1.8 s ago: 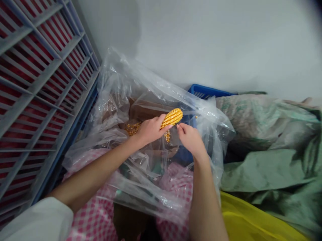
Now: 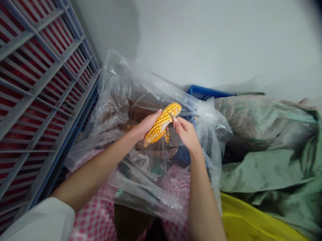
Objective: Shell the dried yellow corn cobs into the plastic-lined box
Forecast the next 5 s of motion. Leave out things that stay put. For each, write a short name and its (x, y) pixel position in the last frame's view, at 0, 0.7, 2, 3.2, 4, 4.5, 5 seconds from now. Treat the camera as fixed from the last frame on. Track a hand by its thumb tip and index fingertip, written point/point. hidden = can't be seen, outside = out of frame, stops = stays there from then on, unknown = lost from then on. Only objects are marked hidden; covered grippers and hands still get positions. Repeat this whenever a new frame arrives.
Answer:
left hand: (163, 109)/(169, 122) (165, 122)/(161, 117) (168, 118)/(166, 118) (167, 122)/(164, 119) (167, 116)/(165, 117) (172, 124)/(169, 122) (172, 119)/(171, 123)
right hand: (174, 119)/(175, 129) (172, 124)/(175, 134) (178, 120)/(179, 131) (179, 124)/(181, 133) (185, 123)/(187, 134) (185, 126)/(185, 134) (187, 125)/(188, 135)

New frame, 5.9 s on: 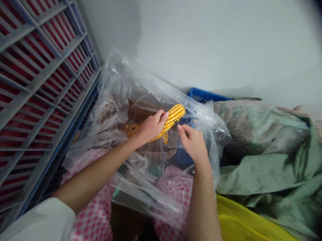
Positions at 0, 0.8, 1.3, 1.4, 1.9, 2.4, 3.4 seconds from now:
dried yellow corn cob: (166, 123) (162, 128) (163, 129) (160, 126) (160, 124) (166, 126) (160, 127)
small green-handled pick tool: hidden hidden hidden hidden hidden (174, 132) (166, 128)
left hand: (167, 115)/(166, 119) (169, 126)/(165, 126) (165, 116)/(166, 125) (163, 115)/(163, 120) (165, 119)/(161, 119) (168, 121)/(165, 122) (160, 114)/(162, 121)
right hand: (179, 127)/(179, 137) (174, 134)/(174, 138) (175, 130)/(174, 139) (177, 130)/(177, 139) (172, 132)/(173, 140) (175, 133)/(174, 141) (167, 128)/(164, 134)

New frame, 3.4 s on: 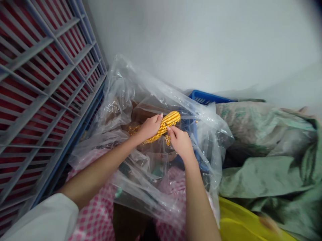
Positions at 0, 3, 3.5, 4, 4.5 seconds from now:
dried yellow corn cob: (162, 127) (166, 122) (164, 122) (161, 120) (157, 119)
left hand: (162, 114)/(164, 121) (169, 115)/(174, 120) (167, 114)/(172, 118) (165, 112)/(171, 114) (155, 101)/(167, 111)

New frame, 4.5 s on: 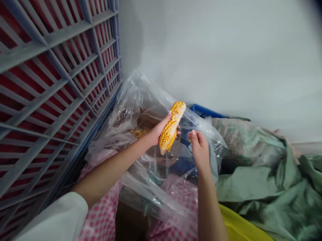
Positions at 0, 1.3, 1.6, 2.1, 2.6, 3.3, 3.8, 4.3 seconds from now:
dried yellow corn cob: (172, 127) (176, 142) (176, 141) (175, 143) (176, 141) (172, 131) (173, 135) (174, 140)
small green-handled pick tool: hidden hidden hidden hidden hidden (182, 128) (179, 136) (181, 139)
left hand: (171, 113)/(180, 122) (183, 131)/(185, 139) (183, 130)/(183, 138) (181, 131)/(182, 140) (183, 130)/(184, 137) (175, 118)/(179, 126) (179, 122)/(181, 133) (179, 127)/(182, 138)
right hand: (193, 133)/(188, 135) (193, 131)/(182, 132) (193, 130)/(180, 133) (190, 129)/(178, 135) (190, 128)/(178, 132) (185, 131)/(182, 126) (178, 137)/(177, 133) (179, 140)/(179, 138)

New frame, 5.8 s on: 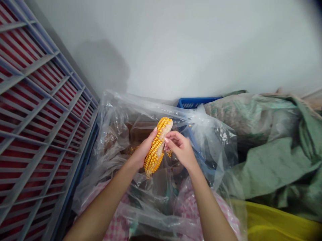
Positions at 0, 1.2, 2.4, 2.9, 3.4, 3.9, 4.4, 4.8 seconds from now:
dried yellow corn cob: (158, 146) (146, 134) (152, 141) (152, 141) (152, 142) (152, 142) (151, 140) (146, 137)
small green-handled pick tool: (167, 139) (170, 139) (169, 154) (166, 141) (166, 155) (164, 157) (162, 148) (169, 152)
left hand: (158, 129)/(169, 137) (136, 120)/(153, 126) (147, 126)/(157, 136) unknown
right hand: (165, 140)/(166, 140) (171, 139)/(167, 143) (163, 151)/(163, 158) (166, 142)/(166, 152) (161, 153)/(164, 160) (161, 156)/(164, 162) (162, 148)/(160, 156) (162, 150)/(160, 153)

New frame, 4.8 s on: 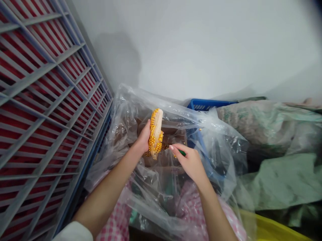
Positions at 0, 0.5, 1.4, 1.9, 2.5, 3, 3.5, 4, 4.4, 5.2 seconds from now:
dried yellow corn cob: (156, 133) (158, 133) (163, 135) (161, 134) (162, 134) (168, 131) (170, 127) (173, 130) (174, 130) (168, 128)
small green-handled pick tool: (179, 151) (180, 151) (182, 153) (172, 147) (174, 147) hidden hidden hidden hidden hidden
left hand: (150, 120)/(162, 127) (153, 120)/(165, 129) (159, 120)/(169, 132) (154, 123)/(168, 129) (151, 122)/(168, 128) (165, 124)/(170, 128) (167, 128)/(170, 131) (166, 125)/(174, 130) (177, 134)/(176, 131) (171, 127)/(169, 133)
right hand: (172, 147)/(168, 150) (175, 149)/(172, 151) (176, 150)/(175, 155) (171, 146)/(169, 149) (175, 136)/(170, 143) (177, 137)/(170, 136) (176, 137)/(172, 135) (182, 135)/(173, 133) (183, 136)/(174, 134) (174, 137)/(173, 134)

